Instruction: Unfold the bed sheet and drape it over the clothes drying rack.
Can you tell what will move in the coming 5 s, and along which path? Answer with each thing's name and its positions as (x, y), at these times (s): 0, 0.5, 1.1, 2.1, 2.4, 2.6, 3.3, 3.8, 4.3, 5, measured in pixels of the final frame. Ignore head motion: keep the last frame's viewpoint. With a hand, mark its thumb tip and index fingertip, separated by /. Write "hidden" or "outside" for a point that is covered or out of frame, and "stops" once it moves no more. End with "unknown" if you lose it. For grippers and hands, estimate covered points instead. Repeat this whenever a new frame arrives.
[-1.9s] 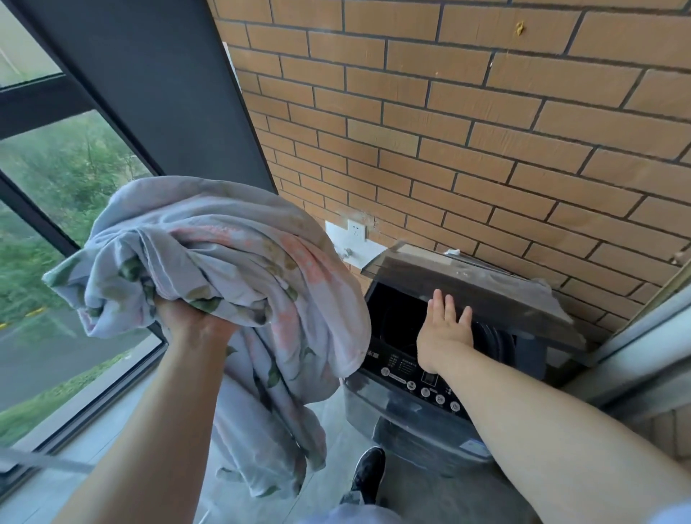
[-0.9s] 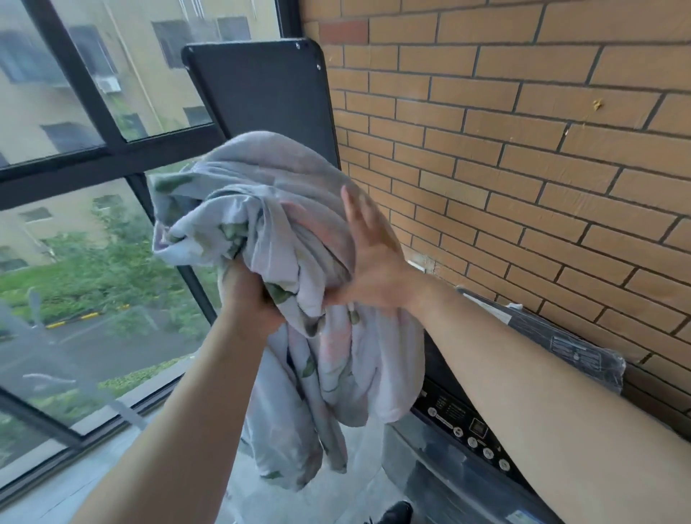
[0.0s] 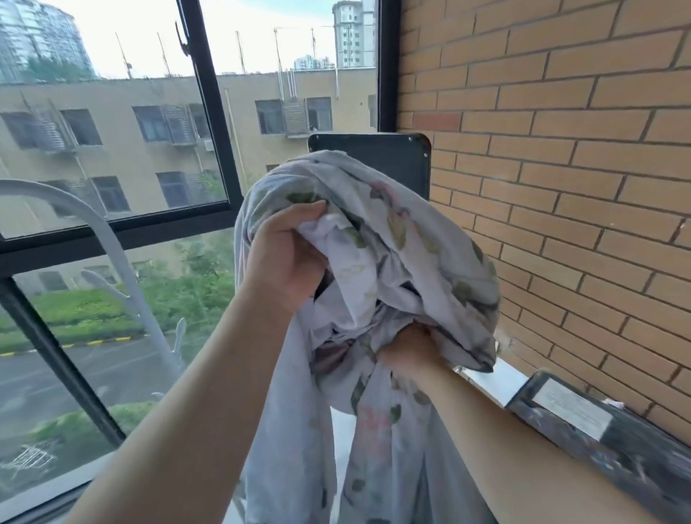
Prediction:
floral bed sheet: (362, 313) (356, 297) (354, 263) (198, 200) (118, 208) (55, 194) outside outside outside outside
left hand: (331, 212)/(347, 195) (348, 193)/(361, 180) (349, 152)/(368, 146) (243, 91)/(158, 85) (84, 118)/outside outside outside outside outside outside
right hand: (384, 348)/(391, 354) (387, 349)/(457, 315) (369, 281)/(381, 283) (267, 211)/(275, 210) (223, 181)/(231, 181) (181, 157)/(191, 157) (26, 93)/(16, 92) outside outside outside

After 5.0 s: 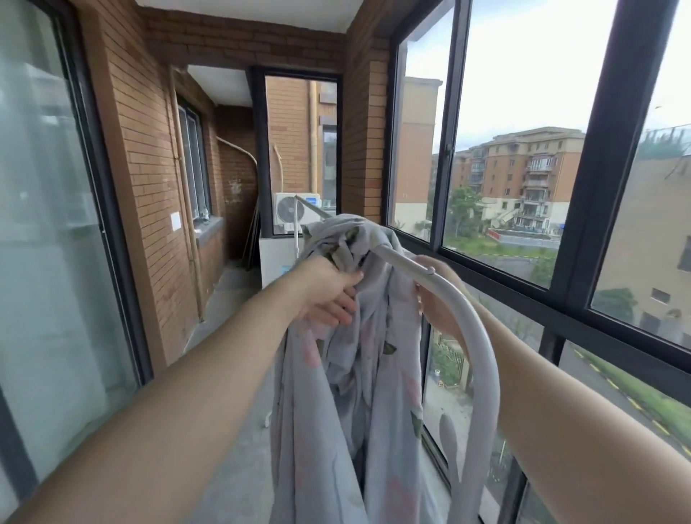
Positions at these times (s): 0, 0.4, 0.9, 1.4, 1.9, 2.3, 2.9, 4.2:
floral bed sheet: (356, 357) (370, 350) (370, 356) (373, 371) (386, 402) (394, 428) (389, 477) (424, 385)
left hand: (362, 269)/(352, 297) (341, 226)/(336, 217) (357, 258)/(359, 250) (324, 222)/(319, 227) (392, 270)/(380, 272) (400, 233)/(407, 212) (444, 333)/(439, 331) (404, 232)/(402, 235)
right hand: (401, 266)/(401, 270) (382, 236)/(379, 229) (405, 232)/(382, 228) (442, 234)/(438, 238) (439, 277)/(463, 290) (470, 252)/(499, 277) (489, 360)/(482, 389) (440, 222)/(430, 227)

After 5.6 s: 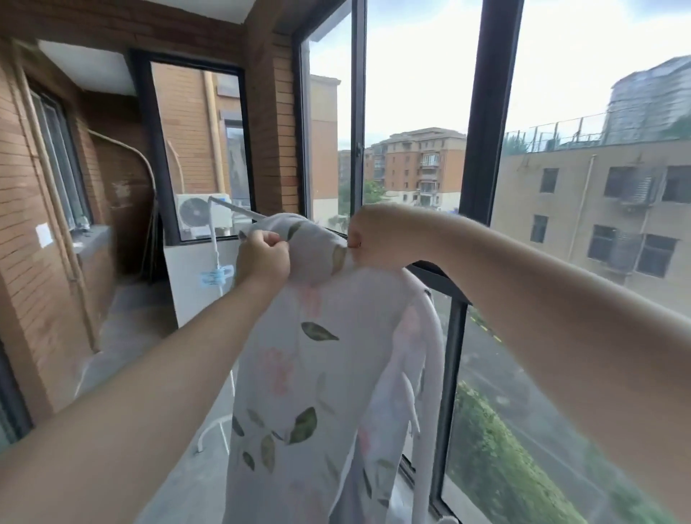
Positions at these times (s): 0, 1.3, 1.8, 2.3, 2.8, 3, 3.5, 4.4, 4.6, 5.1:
floral bed sheet: (324, 362) (278, 336) (280, 328) (273, 324) (283, 318) (279, 321) (280, 319) (292, 322) (283, 318) (279, 312)
left hand: (280, 243)/(279, 238) (263, 228)/(278, 248) (232, 205)/(253, 215) (240, 213)/(248, 230) (217, 175)/(229, 180) (232, 191)/(237, 201) (248, 232)/(261, 246) (250, 223)/(264, 234) (248, 223)/(261, 235) (246, 232)/(256, 240)
right hand: (356, 251)/(366, 259) (309, 211)/(348, 240) (317, 220)/(354, 237) (317, 222)/(354, 241) (320, 223)/(351, 244) (320, 224)/(352, 246) (325, 223)/(353, 245) (328, 226)/(349, 256) (324, 225)/(339, 251) (260, 214)/(273, 210)

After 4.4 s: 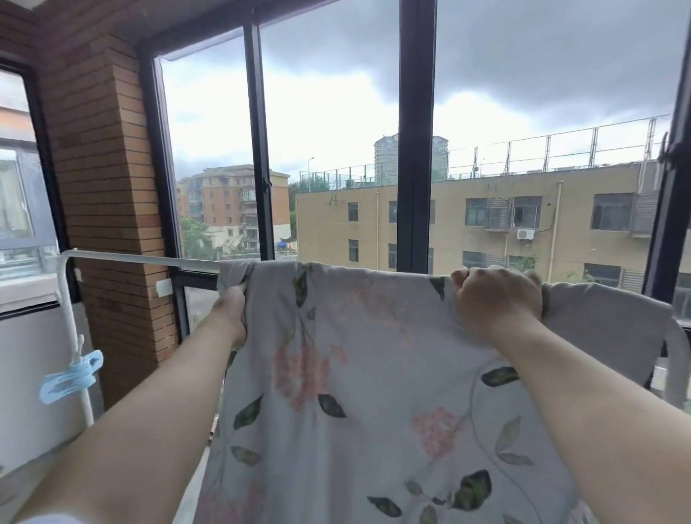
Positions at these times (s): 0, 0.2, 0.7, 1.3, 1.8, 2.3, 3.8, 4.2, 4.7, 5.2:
floral bed sheet: (399, 389) (395, 388) (384, 383) (357, 391) (354, 383) (349, 373) (322, 394) (316, 387) (329, 388) (322, 395)
left hand: (250, 280)/(264, 291) (253, 280)/(272, 294) (252, 292)/(267, 301) (251, 298)/(261, 305) (247, 303)/(256, 316) (249, 297)/(267, 312) (243, 282)/(270, 284) (249, 284)/(266, 284) (232, 272)/(241, 272) (231, 274)/(255, 280)
right hand: (465, 267)/(475, 295) (462, 266)/(470, 291) (351, 264)/(355, 258) (345, 270)/(341, 278) (370, 250)/(370, 247) (354, 262)/(345, 264) (453, 270)/(459, 264) (310, 257)/(337, 279) (435, 258)/(452, 282) (311, 261)/(329, 276)

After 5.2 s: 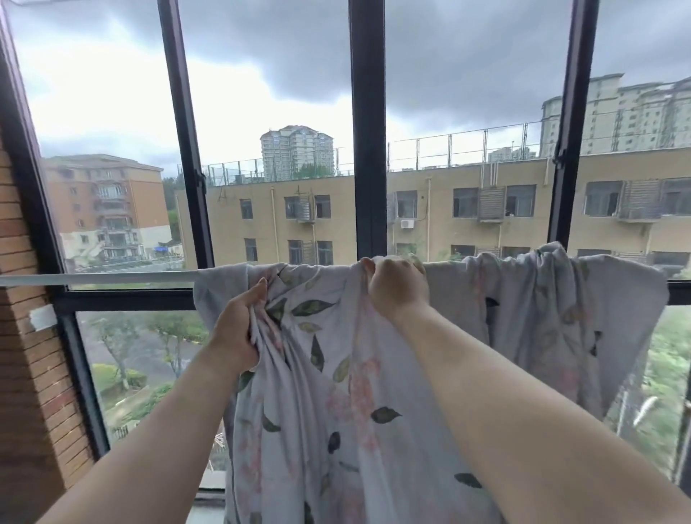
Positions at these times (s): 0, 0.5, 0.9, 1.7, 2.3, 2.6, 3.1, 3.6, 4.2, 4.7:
floral bed sheet: (410, 389) (410, 390) (393, 387) (368, 387) (381, 376) (333, 389) (362, 377) (302, 384) (346, 375) (334, 376)
left hand: (274, 280)/(293, 285) (265, 279)/(288, 289) (235, 280)/(259, 285) (260, 296)/(282, 297) (216, 271)/(210, 268) (214, 274)/(197, 276) (199, 262)/(201, 261) (196, 270)/(199, 268) (182, 248)/(194, 268) (182, 267)/(162, 276)
right hand: (370, 257)/(378, 271) (400, 248)/(402, 256) (370, 265)/(363, 274) (317, 261)/(315, 270) (383, 250)/(388, 249) (276, 263)/(280, 269) (370, 256)/(372, 272) (245, 267)/(240, 274) (315, 267)/(305, 267) (297, 259)/(304, 261)

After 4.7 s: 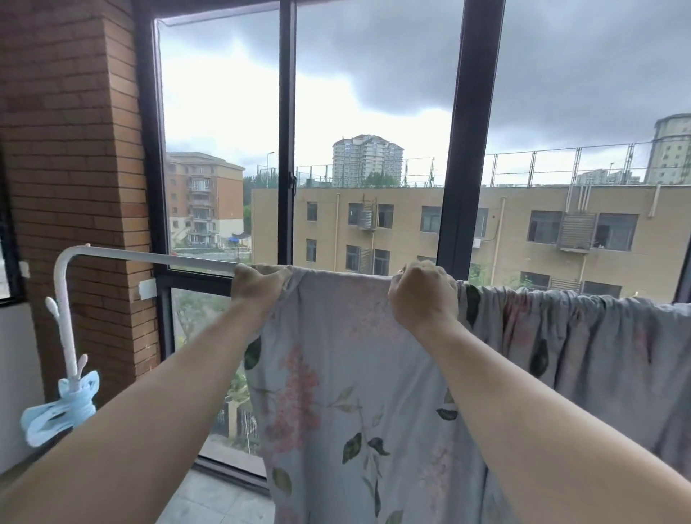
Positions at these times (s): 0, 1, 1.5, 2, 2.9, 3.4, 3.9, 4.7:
floral bed sheet: (432, 405) (366, 391) (347, 397) (276, 382) (171, 337) (128, 309) (99, 324) (124, 365)
left hand: (290, 266)/(272, 272) (202, 258)/(198, 264) (196, 261)/(202, 259) (191, 259)/(198, 254) (86, 227)/(89, 258) (88, 238)/(102, 246) (77, 235)/(96, 242) (88, 319)/(92, 308)
right hand: (405, 273)/(409, 275) (344, 274)/(340, 276) (333, 271)/(338, 281) (262, 265)/(277, 285) (191, 251)/(195, 267) (127, 245)/(128, 261) (91, 243)/(113, 258) (120, 312)/(146, 292)

